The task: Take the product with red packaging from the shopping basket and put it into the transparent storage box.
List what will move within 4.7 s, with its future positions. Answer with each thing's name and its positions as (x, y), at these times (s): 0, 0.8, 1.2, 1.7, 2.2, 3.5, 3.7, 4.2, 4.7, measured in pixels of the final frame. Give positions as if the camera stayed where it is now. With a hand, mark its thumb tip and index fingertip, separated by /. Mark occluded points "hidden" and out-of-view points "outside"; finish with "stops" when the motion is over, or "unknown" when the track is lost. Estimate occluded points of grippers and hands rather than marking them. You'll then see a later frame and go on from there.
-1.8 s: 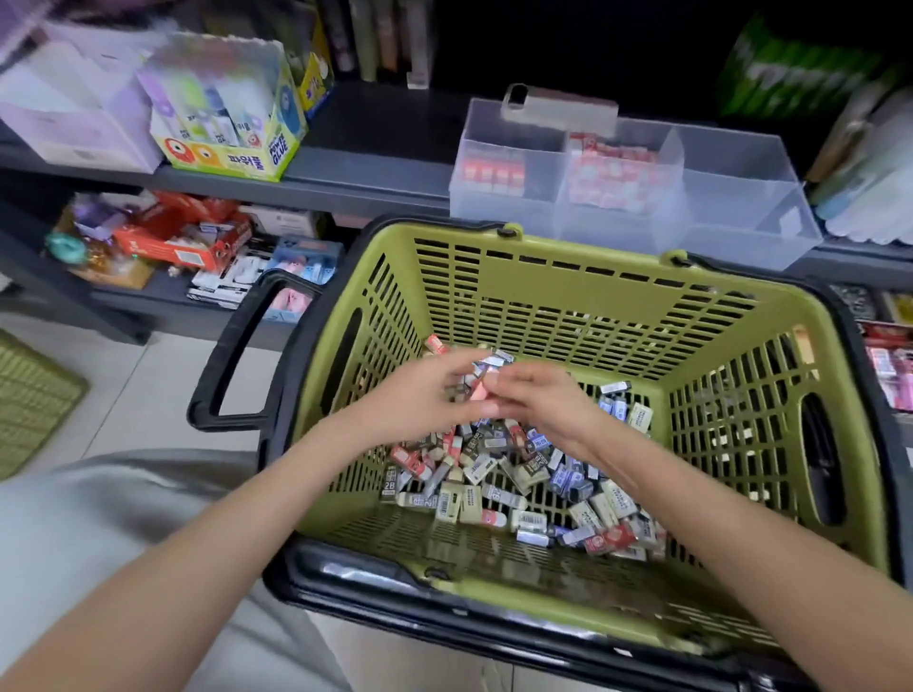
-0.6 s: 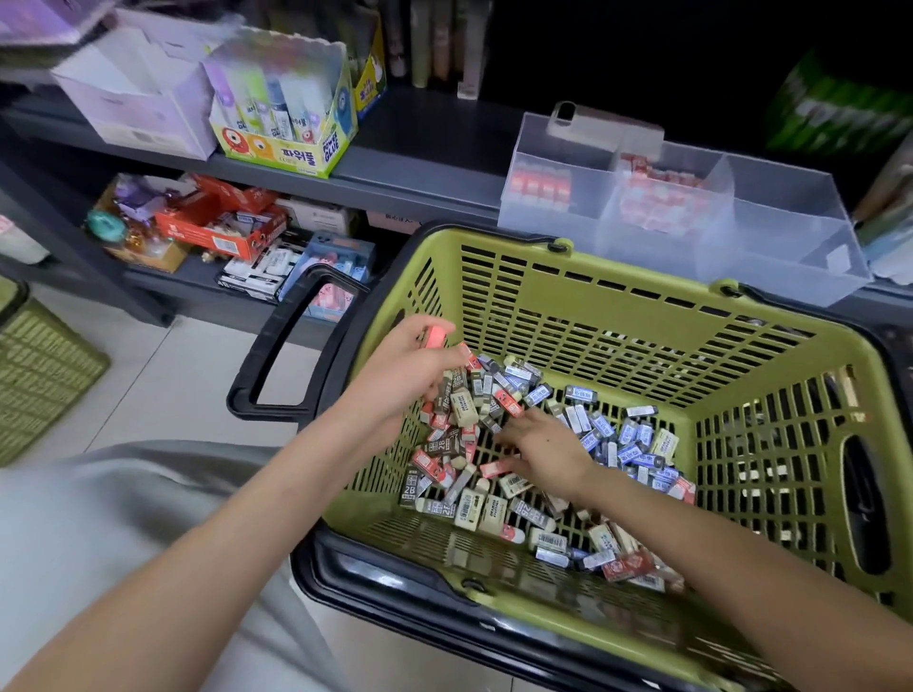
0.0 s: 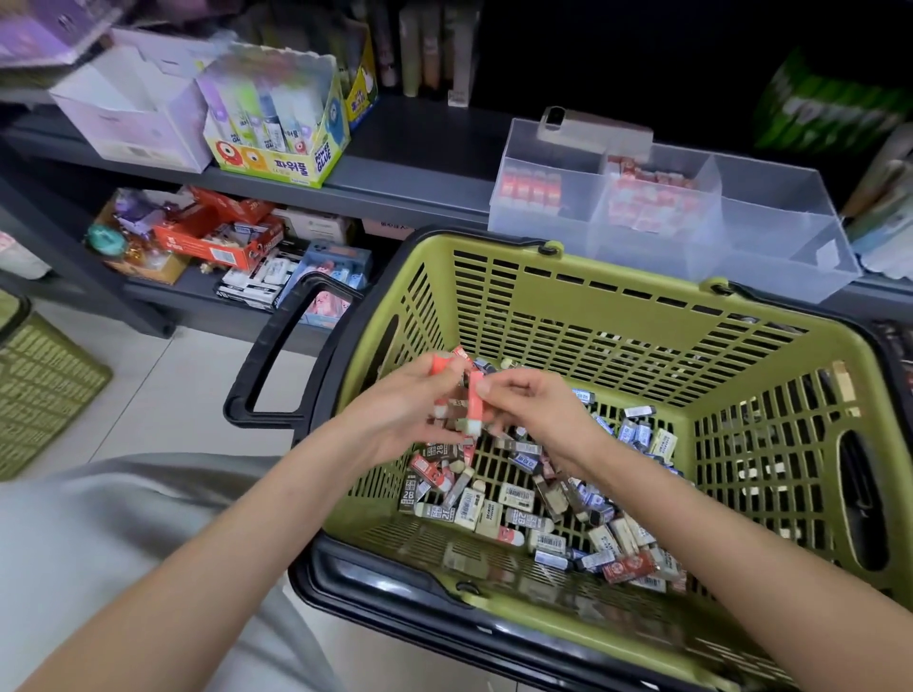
red and white eraser: (441, 365) (347, 287) (355, 287) (381, 321) (397, 372) (351, 283) (355, 286) (452, 342) (478, 235)
red and white eraser: (475, 402) (379, 296) (387, 292) (405, 330) (406, 361) hidden hidden hidden hidden
red and white eraser: hidden hidden (430, 455) (469, 398) (382, 324) (335, 294) (337, 295) (434, 344) (456, 240)
red and white eraser: hidden hidden hidden (442, 457) (448, 458) (365, 346) (367, 347) (439, 402) (465, 299)
red and white eraser: (429, 472) (429, 472) (429, 472) (429, 472) (429, 472) (425, 479) (429, 478) (540, 355) (631, 226)
red and white eraser: hidden hidden hidden hidden hidden (442, 470) (444, 471) (496, 388) (528, 244)
left hand: (470, 367)/(478, 376) (369, 255)/(390, 263) (376, 250)/(398, 259) (430, 301)/(420, 302) (415, 316)/(411, 319) (397, 279)/(380, 287) (400, 281)/(383, 288) (506, 354)/(475, 355) (535, 266)/(503, 250)
right hand: (476, 394)/(469, 398) (442, 431)/(459, 433) (442, 427)/(443, 442) (468, 419)/(462, 421) (456, 445)/(439, 432) (430, 488)/(443, 446) (433, 489)/(446, 475) (489, 362)/(484, 359) (596, 231)/(627, 220)

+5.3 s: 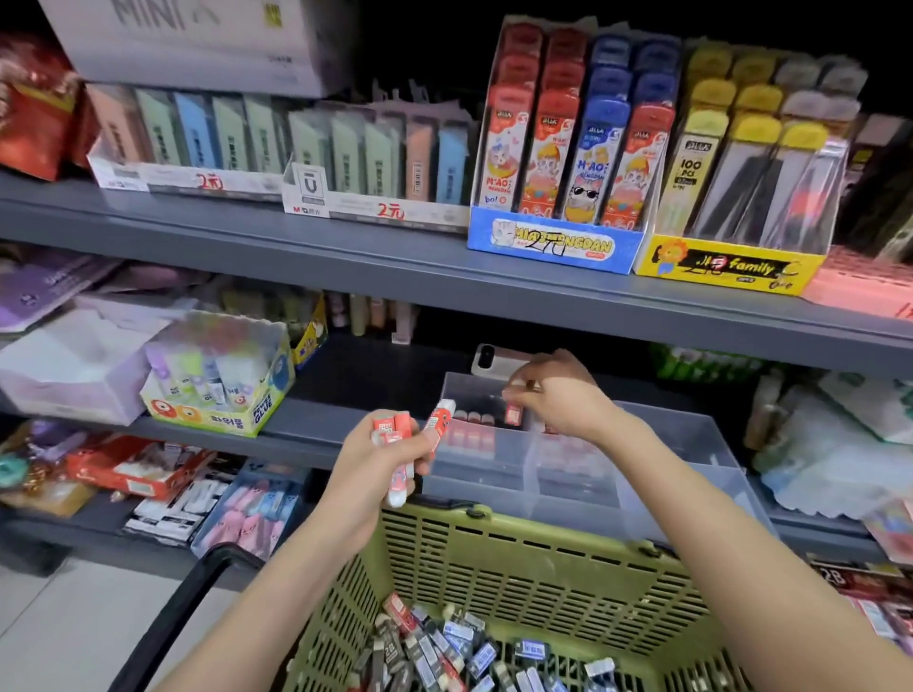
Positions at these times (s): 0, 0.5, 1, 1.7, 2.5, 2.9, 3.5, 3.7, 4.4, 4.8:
red and white eraser: (402, 424) (398, 433) (398, 433) hidden hidden hidden hidden hidden (362, 426) (362, 426)
red and white eraser: hidden hidden hidden (400, 441) (404, 442) (419, 445) (467, 411) (470, 411) (449, 414) (447, 415)
red and white eraser: (382, 431) (379, 438) (380, 439) (381, 437) (382, 438) (381, 437) (369, 434) (364, 432) (383, 461) (379, 467)
red and white eraser: (398, 482) (390, 487) (391, 489) (390, 489) (390, 489) (390, 489) (381, 479) (386, 469) (396, 435) (404, 432)
red and white eraser: (514, 410) (516, 429) hidden hidden hidden hidden hidden hidden hidden hidden
red and white eraser: (437, 427) (433, 432) (432, 428) (506, 415) (501, 433) hidden hidden hidden hidden hidden
left hand: (436, 438)/(417, 430) (430, 445)/(416, 435) (437, 446)/(418, 436) (427, 441)/(419, 434) (428, 438)/(423, 432) (427, 437)/(419, 434) (413, 431)/(405, 437) (395, 407)/(396, 432) (388, 414)/(393, 415) (393, 413)/(397, 423)
right hand: (502, 387)/(510, 397) (503, 407)/(511, 408) (491, 392)/(494, 394) (501, 398)/(504, 396) (482, 391)/(475, 400) (413, 418)/(417, 418) (465, 410)/(466, 399) (459, 407)/(469, 419) (447, 406)/(453, 409) (396, 436)/(389, 403)

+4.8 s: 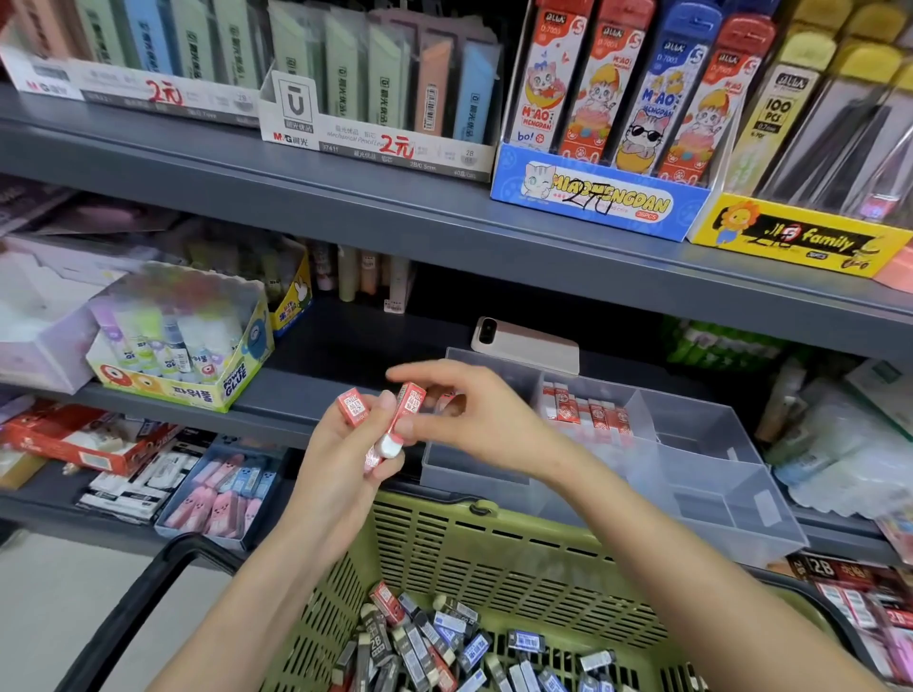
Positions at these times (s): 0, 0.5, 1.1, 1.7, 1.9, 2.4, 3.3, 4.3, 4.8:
red and white eraser: (352, 408) (354, 411) (362, 412) (360, 413) (373, 415) (391, 412) (442, 441) (498, 404) (492, 409)
red and white eraser: (372, 457) (378, 445) (389, 411) (403, 411) (416, 423) (484, 399) hidden (475, 405) (475, 405)
red and white eraser: (402, 417) (440, 394) (465, 397) stops
left hand: (390, 395)/(393, 406) (382, 387)/(388, 410) (388, 396)/(398, 380) (397, 401)/(415, 400) (408, 406)/(431, 412) (386, 402)/(413, 382) (460, 442)/(434, 413) (471, 476)/(454, 399) (469, 475)/(454, 401)
right hand: (394, 421)/(386, 382) (434, 402)/(438, 401) (459, 387)/(485, 389) (448, 346)/(447, 360) (421, 403)/(414, 392) (492, 387)/(490, 385) (447, 440)/(439, 446) (495, 387)/(496, 385) (512, 387)/(509, 376)

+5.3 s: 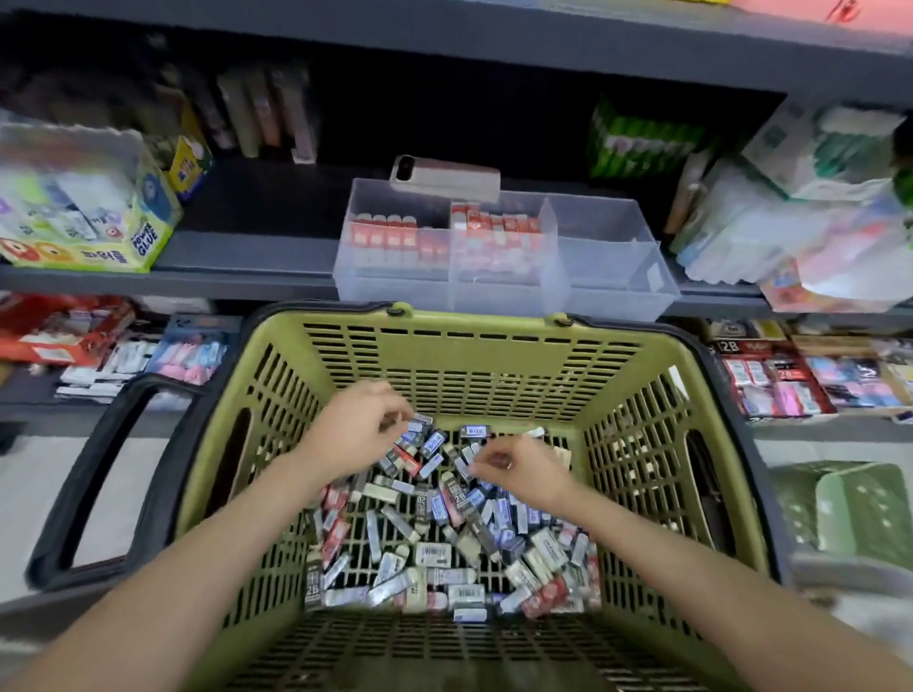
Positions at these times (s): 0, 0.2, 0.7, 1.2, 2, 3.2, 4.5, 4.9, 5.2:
red and white eraser: (407, 459) (409, 465) (409, 468) (412, 434) (408, 536) (428, 519) (435, 532) (424, 538) (425, 538)
red and white eraser: (451, 505) (451, 505) (456, 504) (458, 503) hidden (436, 492) (454, 505) (452, 493) (452, 491)
pink and white eraser: hidden hidden hidden hidden hidden (542, 475) (488, 536) (465, 526) (452, 497)
left hand: (408, 420)/(416, 411) (405, 482)/(418, 455) (407, 468)/(429, 451) (428, 436)/(419, 437) (468, 475)/(456, 510) (484, 484)/(478, 483) (495, 496)/(472, 468) (489, 517)/(484, 491) (489, 516)/(481, 488)
right hand: (469, 467)/(473, 469) (450, 507)/(458, 485) (458, 489)/(442, 473) (443, 505)/(451, 481) (563, 586)/(567, 580) (530, 505)/(544, 505) (502, 538)/(497, 506) (585, 535)/(604, 531) (596, 588)/(618, 558)

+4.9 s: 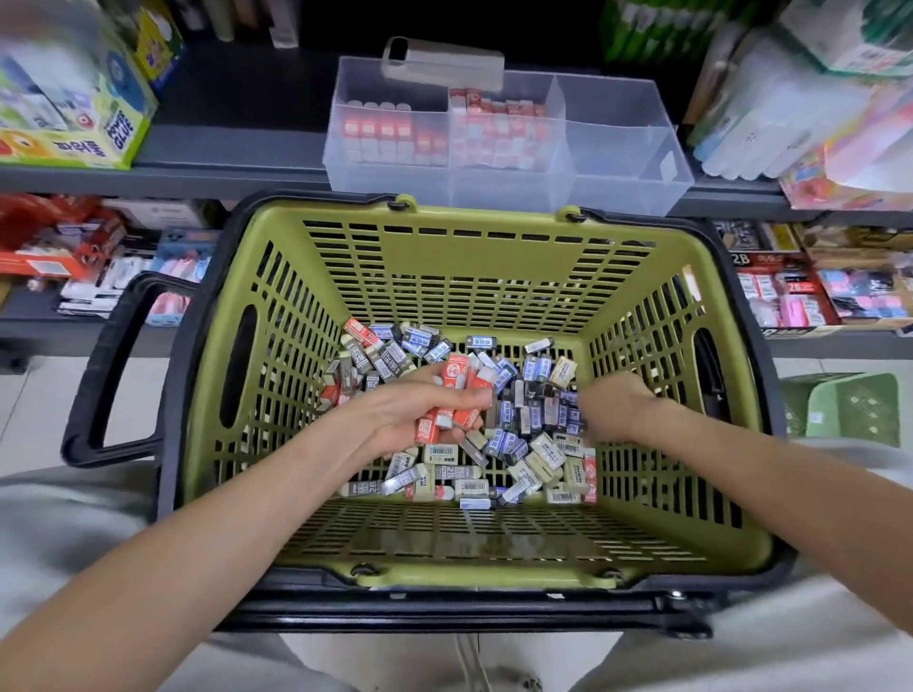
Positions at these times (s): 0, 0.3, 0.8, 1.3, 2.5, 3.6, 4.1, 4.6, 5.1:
red and white eraser: (427, 427) (427, 426) (422, 418) (375, 349) (344, 161) (287, 190) (294, 176) (311, 184) (323, 199)
red and white eraser: (452, 385) (452, 381) (442, 374) (388, 298) (340, 88) (278, 113) (281, 99) (308, 109) (324, 132)
red and white eraser: (472, 398) (474, 396) (463, 391) (422, 309) (382, 99) (430, 119) (425, 127) (421, 121) (415, 113)
pink and white eraser: (465, 417) (452, 389) (429, 339) (404, 284) (355, 67) (308, 118) (312, 106) (353, 130) (533, 90)
pink and white eraser: (589, 477) (589, 477) (580, 478) (482, 234) (475, 104) hidden hidden hidden hidden
pink and white eraser: hidden hidden hidden hidden hidden (320, 154) (319, 143) (330, 156) (340, 168)
left hand: (488, 405)/(484, 387) (489, 404)/(481, 383) (484, 388)/(477, 376) (437, 299)/(428, 288) (392, 66)/(387, 79) (331, 94)/(331, 112) (332, 74)/(334, 92) (360, 91)/(365, 108) (369, 109)/(358, 135)
right hand: (581, 432)/(599, 428) (589, 479)/(612, 453) (576, 461)/(571, 446) (489, 224)/(503, 198) (475, 90)/(491, 98) (415, 83)/(424, 73) (415, 88)/(424, 102) (339, 65)/(326, 81) (534, 46)/(548, 41)

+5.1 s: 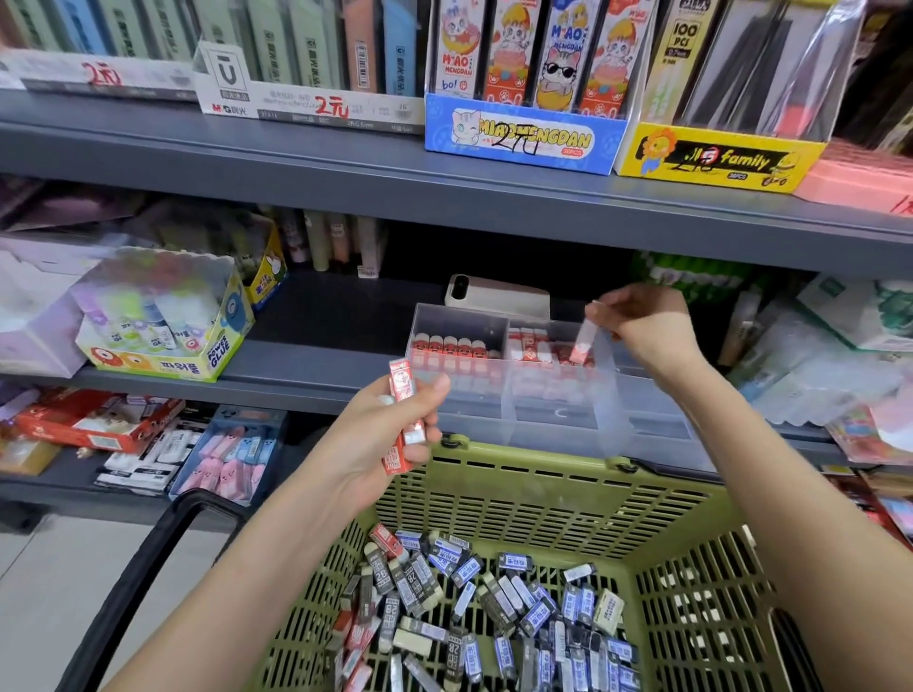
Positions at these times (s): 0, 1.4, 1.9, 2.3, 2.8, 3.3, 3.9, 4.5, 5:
red and white eraser: (395, 457) (415, 469) (423, 476) (425, 474) (429, 475) (419, 422) (424, 404) (440, 393) (433, 338)
red and white eraser: (405, 397) (438, 427) (456, 417) (457, 418) (479, 434) (503, 330) (498, 355) hidden hidden
pink and white eraser: (415, 428) (532, 363) (571, 353) hidden hidden hidden hidden hidden hidden
left hand: (450, 386)/(433, 394) (460, 379)/(470, 412) (465, 385)/(491, 391) (466, 394)/(493, 408) (488, 409)/(489, 431) (431, 430)/(443, 384) (448, 393)/(428, 374) (455, 385)/(450, 365) (412, 386)/(397, 357)
right hand: (585, 310)/(597, 307) (550, 372)/(551, 378) (577, 344)/(589, 367) (539, 333)/(538, 347) (483, 441)/(486, 422) (498, 341)/(508, 314) (488, 324)/(495, 327) (451, 352)/(449, 377) (442, 314)/(445, 324)

